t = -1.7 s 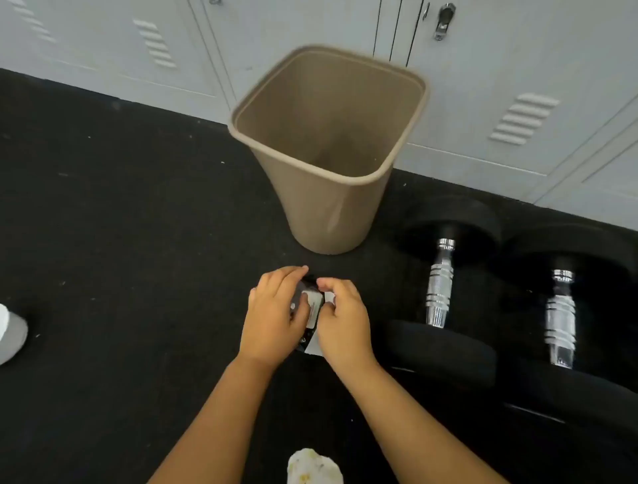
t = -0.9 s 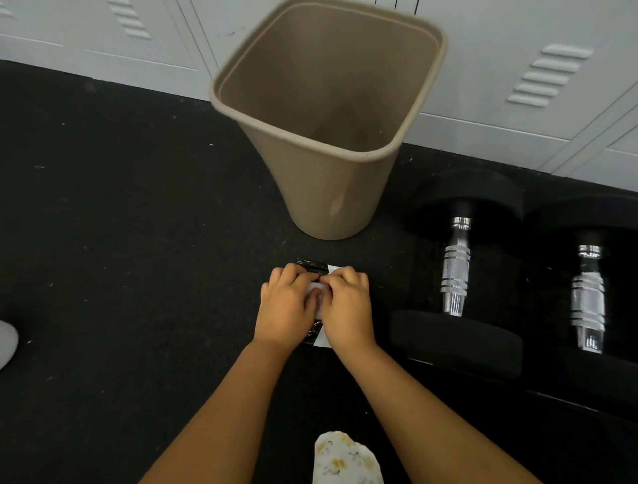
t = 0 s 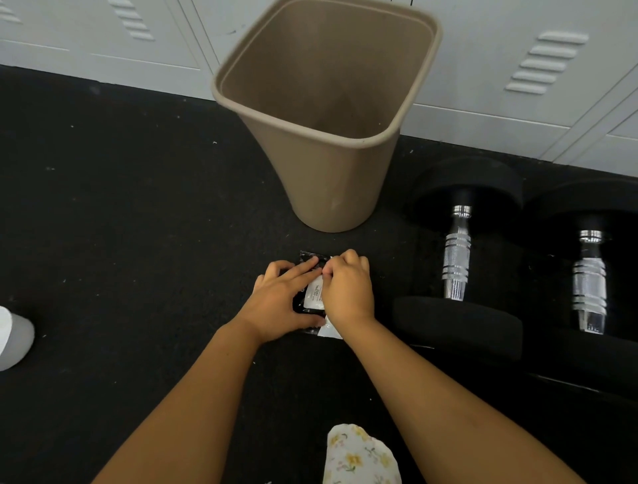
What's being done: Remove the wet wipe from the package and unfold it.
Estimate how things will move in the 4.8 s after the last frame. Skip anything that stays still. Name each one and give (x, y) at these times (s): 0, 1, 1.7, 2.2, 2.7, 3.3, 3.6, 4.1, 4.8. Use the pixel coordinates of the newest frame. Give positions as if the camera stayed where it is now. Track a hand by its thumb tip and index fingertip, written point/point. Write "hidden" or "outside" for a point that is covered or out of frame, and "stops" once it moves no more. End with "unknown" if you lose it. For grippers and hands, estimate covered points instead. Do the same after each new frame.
black and white wet wipe package: (316, 294) (317, 295) (316, 297) (316, 297) (333, 299) (413, 342) stops
white wet wipe: hidden (316, 292) (315, 297) (320, 283) (363, 250) (596, 217) outside outside outside
left hand: (324, 318)/(322, 261) (320, 314)/(314, 262) (321, 314)/(321, 263) (322, 315)/(319, 270) (345, 289)/(351, 237) (557, 185)/(574, 201) outside outside outside
right hand: (328, 272)/(326, 269) (328, 295)/(324, 280) (317, 278)/(313, 279) (320, 254)/(315, 252) (360, 211)/(354, 211) (618, 179)/(594, 129) outside outside outside

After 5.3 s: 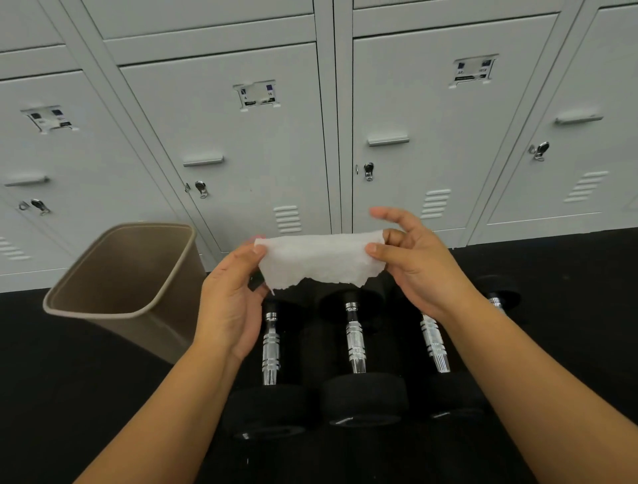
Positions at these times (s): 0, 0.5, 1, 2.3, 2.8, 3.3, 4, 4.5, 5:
white wet wipe: (319, 259) (311, 308) (317, 304) (316, 292) (317, 276) (320, 284) (287, 283) (285, 300) (283, 312)
left hand: (264, 251)/(270, 243) (303, 248)/(306, 251) (299, 270)/(328, 281) (305, 271)/(295, 248) (300, 272)/(309, 262) (298, 276)/(308, 265) (284, 290)/(265, 275) (269, 302)/(274, 292) (265, 304)/(270, 300)
right hand: (367, 249)/(368, 212) (344, 299)/(328, 285) (326, 289)/(312, 264) (324, 289)/(323, 280) (330, 270)/(321, 257) (338, 274)/(324, 268) (314, 274)/(316, 272) (284, 297)/(277, 285) (297, 307)/(281, 316)

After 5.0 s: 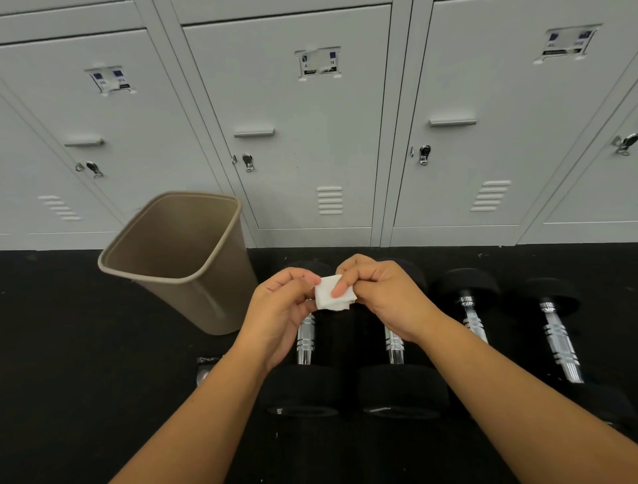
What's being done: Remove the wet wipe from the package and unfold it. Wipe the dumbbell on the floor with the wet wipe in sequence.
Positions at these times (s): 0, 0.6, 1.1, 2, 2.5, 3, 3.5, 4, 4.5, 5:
white wet wipe: (334, 292) (313, 292) (323, 298) (292, 316) (299, 358) (318, 316) (319, 343) (301, 347) (303, 343) (304, 339)
left hand: (316, 283)/(323, 279) (309, 299)/(297, 285) (311, 420)/(308, 358) (303, 413)/(305, 368) (303, 413)/(301, 369) (304, 412)/(303, 371) (303, 412)/(303, 370) (304, 412)/(303, 370) (304, 412)/(299, 369) (304, 412)/(298, 370)
right hand: (346, 290)/(333, 296) (315, 295)/(306, 291) (332, 296)/(327, 290) (299, 312)/(287, 309) (298, 357)/(291, 366) (316, 321)/(309, 312) (326, 339)/(311, 337) (301, 348)/(302, 344) (302, 322)/(294, 316) (314, 330)/(295, 330)

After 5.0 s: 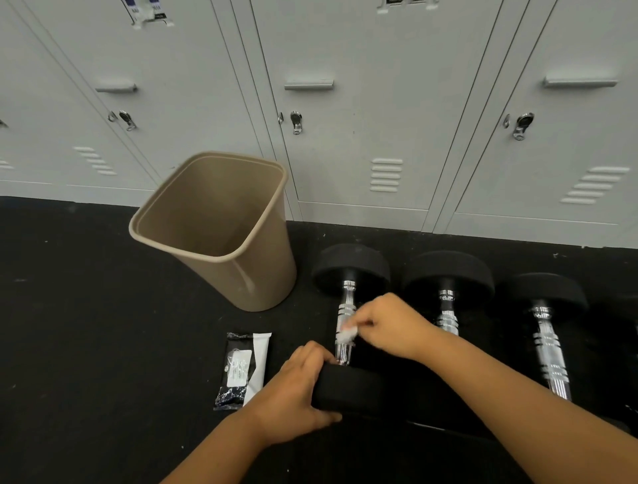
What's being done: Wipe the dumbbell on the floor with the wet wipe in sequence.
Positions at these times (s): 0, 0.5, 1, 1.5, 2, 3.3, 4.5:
white wet wipe: (347, 334) (347, 356) (360, 317) (347, 290) (357, 360) (337, 316) (396, 323)
left hand: (342, 418)/(338, 370) (342, 418)/(341, 370) (341, 417)/(339, 370) (342, 418)/(339, 369) (343, 418)/(340, 371) (344, 416)/(341, 370) (382, 400)/(371, 359)
right hand: (359, 326)/(337, 323) (350, 352)/(340, 350) (364, 319)/(360, 314) (357, 291)/(344, 281) (364, 353)/(345, 355) (346, 318)/(336, 314) (403, 322)/(388, 319)

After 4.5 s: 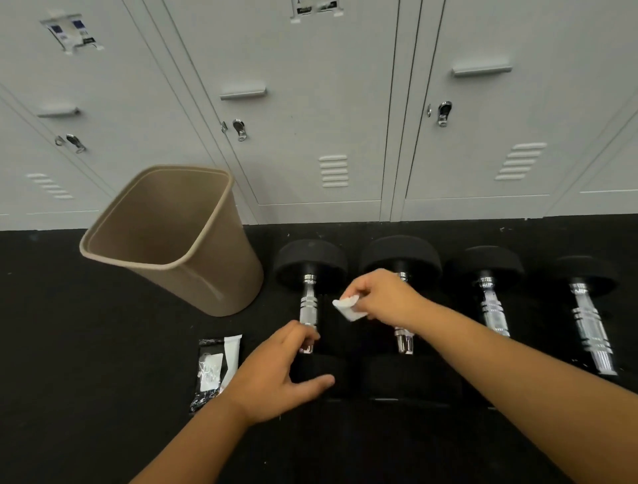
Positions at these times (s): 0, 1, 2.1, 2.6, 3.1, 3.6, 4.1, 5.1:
white wet wipe: (349, 307) (415, 291) (405, 346) (394, 336) (402, 286) (416, 295) (421, 344) (397, 291)
left hand: (334, 379)/(323, 343) (419, 403)/(412, 356) (420, 404)/(418, 354) stops
right hand: (355, 306)/(341, 305) (416, 291)/(411, 286) (409, 345)/(391, 350) (400, 329)/(387, 335) (414, 285)/(401, 278) (426, 294)/(413, 290) (431, 355)/(424, 343) (409, 297)/(395, 287)

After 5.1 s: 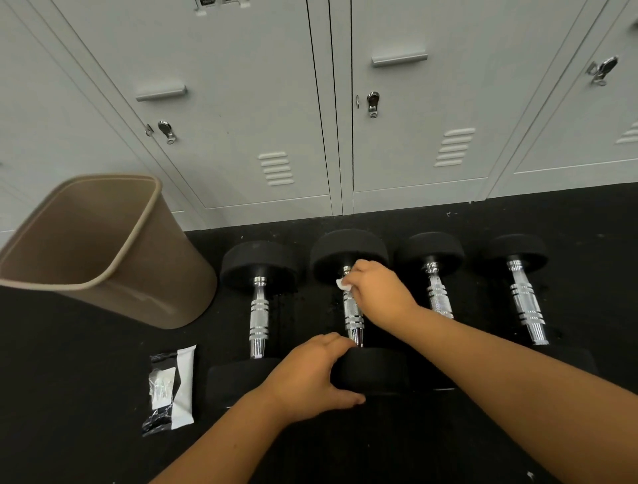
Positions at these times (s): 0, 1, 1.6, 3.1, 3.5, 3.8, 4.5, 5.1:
white wet wipe: (344, 284) (347, 330) (367, 317) (460, 328) (435, 271) (440, 327) (448, 336) (438, 319)
left hand: (366, 396)/(365, 348) (363, 396)/(362, 347) (367, 398)/(364, 350) (473, 380)/(462, 329) (474, 380)/(463, 328) (473, 381)/(457, 333) (475, 380)/(458, 331) (473, 381)/(453, 337)
right hand: (356, 290)/(343, 281) (351, 327)/(339, 336) (376, 318)/(369, 316) (465, 335)/(461, 327) (445, 272)/(432, 266) (447, 328)/(434, 329) (451, 336)/(436, 342) (442, 316)/(432, 318)

